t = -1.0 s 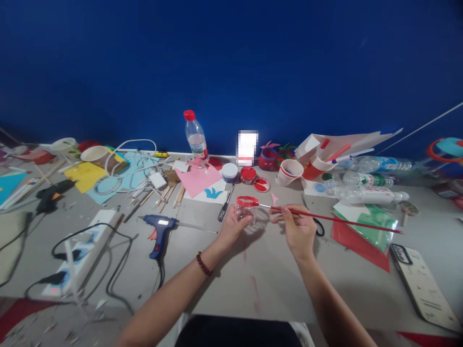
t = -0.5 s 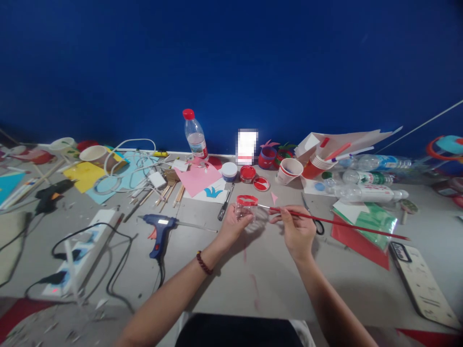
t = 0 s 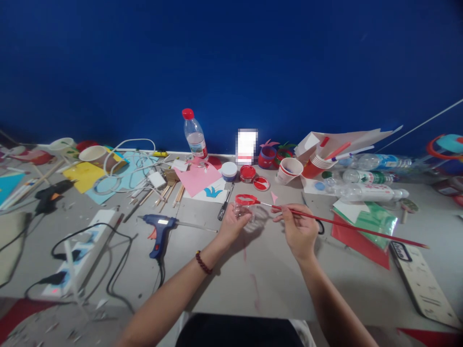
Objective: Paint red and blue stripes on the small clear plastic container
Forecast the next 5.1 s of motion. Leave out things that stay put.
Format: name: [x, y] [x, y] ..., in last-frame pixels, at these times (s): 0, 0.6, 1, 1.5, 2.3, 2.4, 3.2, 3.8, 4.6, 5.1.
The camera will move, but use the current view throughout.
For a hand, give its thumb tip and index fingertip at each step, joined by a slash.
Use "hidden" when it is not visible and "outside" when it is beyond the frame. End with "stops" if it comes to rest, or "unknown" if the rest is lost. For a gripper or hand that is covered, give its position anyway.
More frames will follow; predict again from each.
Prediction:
left hand: [254, 215]/[246, 206] [253, 213]/[250, 205] [249, 214]/[249, 210] [247, 213]/[249, 212] [245, 214]/[249, 212] [245, 214]/[249, 212] [246, 216]/[249, 211] [248, 216]/[253, 212] [255, 215]/[249, 205] [255, 215]/[249, 205]
right hand: [282, 207]/[282, 210] [282, 208]/[283, 211] [284, 208]/[284, 211] [292, 206]/[292, 211] [288, 207]/[288, 210] [292, 207]/[292, 211] [291, 207]/[290, 211] [287, 211]/[287, 214] [289, 212]/[288, 215] [283, 212]/[282, 214]

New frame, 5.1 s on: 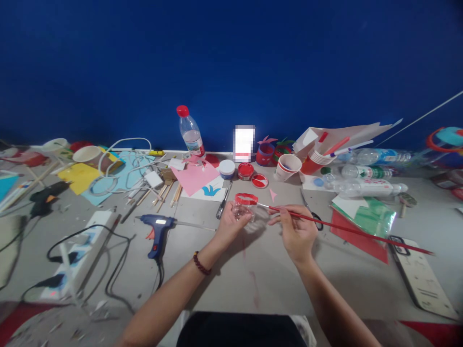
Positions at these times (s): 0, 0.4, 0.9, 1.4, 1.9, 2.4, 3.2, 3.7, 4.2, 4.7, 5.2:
long red paintbrush: [322, 222] [327, 222] [324, 240] [321, 241] [320, 242] [324, 238] [318, 247] [320, 247] [321, 242] [326, 238] [321, 243]
left hand: [253, 213]/[247, 204] [250, 211]/[239, 205] [250, 214]/[236, 207] [251, 215]/[239, 206] [251, 213]/[239, 206] [248, 212]/[237, 206] [250, 214]/[239, 208] [251, 213]/[238, 207] stops
right hand: [281, 210]/[280, 212] [287, 208]/[286, 209] [277, 216]/[274, 214] [274, 218]/[272, 216] [273, 221]/[272, 219] [276, 216]/[275, 215] [273, 220]/[271, 220] [273, 223]/[271, 222] [273, 217]/[270, 216] [280, 214]/[278, 213] [274, 217]/[272, 216]

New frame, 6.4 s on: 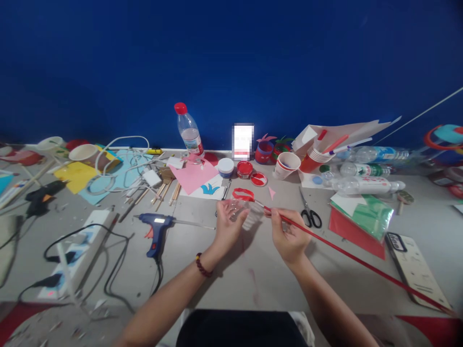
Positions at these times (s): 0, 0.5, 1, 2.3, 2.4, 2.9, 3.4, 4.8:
long red paintbrush: [320, 238] [323, 236] [318, 241] [322, 239] [325, 237] [320, 243] [319, 237] [313, 245]

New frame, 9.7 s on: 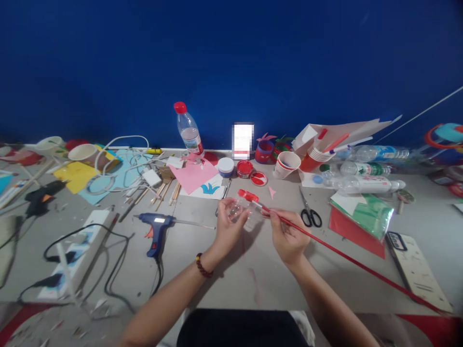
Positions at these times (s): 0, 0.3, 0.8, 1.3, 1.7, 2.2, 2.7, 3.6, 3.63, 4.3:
long red paintbrush: [318, 240] [317, 244] stops
left hand: [247, 210]/[234, 203] [244, 208]/[232, 202] [248, 213]/[238, 200] [250, 213]/[239, 200] [248, 210]/[236, 199] [245, 207]/[233, 199] [248, 211]/[237, 199] [244, 204]/[231, 200] stops

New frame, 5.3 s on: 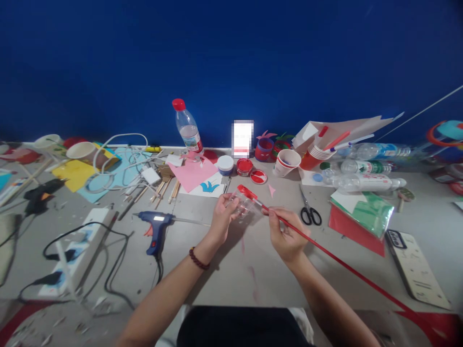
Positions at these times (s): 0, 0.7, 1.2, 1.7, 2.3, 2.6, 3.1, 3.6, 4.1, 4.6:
left hand: [239, 197]/[234, 199] [234, 195]/[235, 198] [232, 192]/[239, 195] [249, 207]/[240, 201] [244, 202]/[236, 197] [249, 206]/[239, 201] [244, 204]/[235, 198] [240, 200]/[241, 197] [241, 200]/[240, 198] [237, 199]/[241, 199]
right hand: [272, 214]/[269, 215] [273, 213]/[270, 214] [274, 216]/[272, 216] [273, 215]/[270, 216] [277, 213]/[275, 214] [273, 216]/[272, 216] [275, 212]/[273, 214] [282, 214]/[280, 214] [275, 215]/[275, 216] [277, 215]/[276, 216]

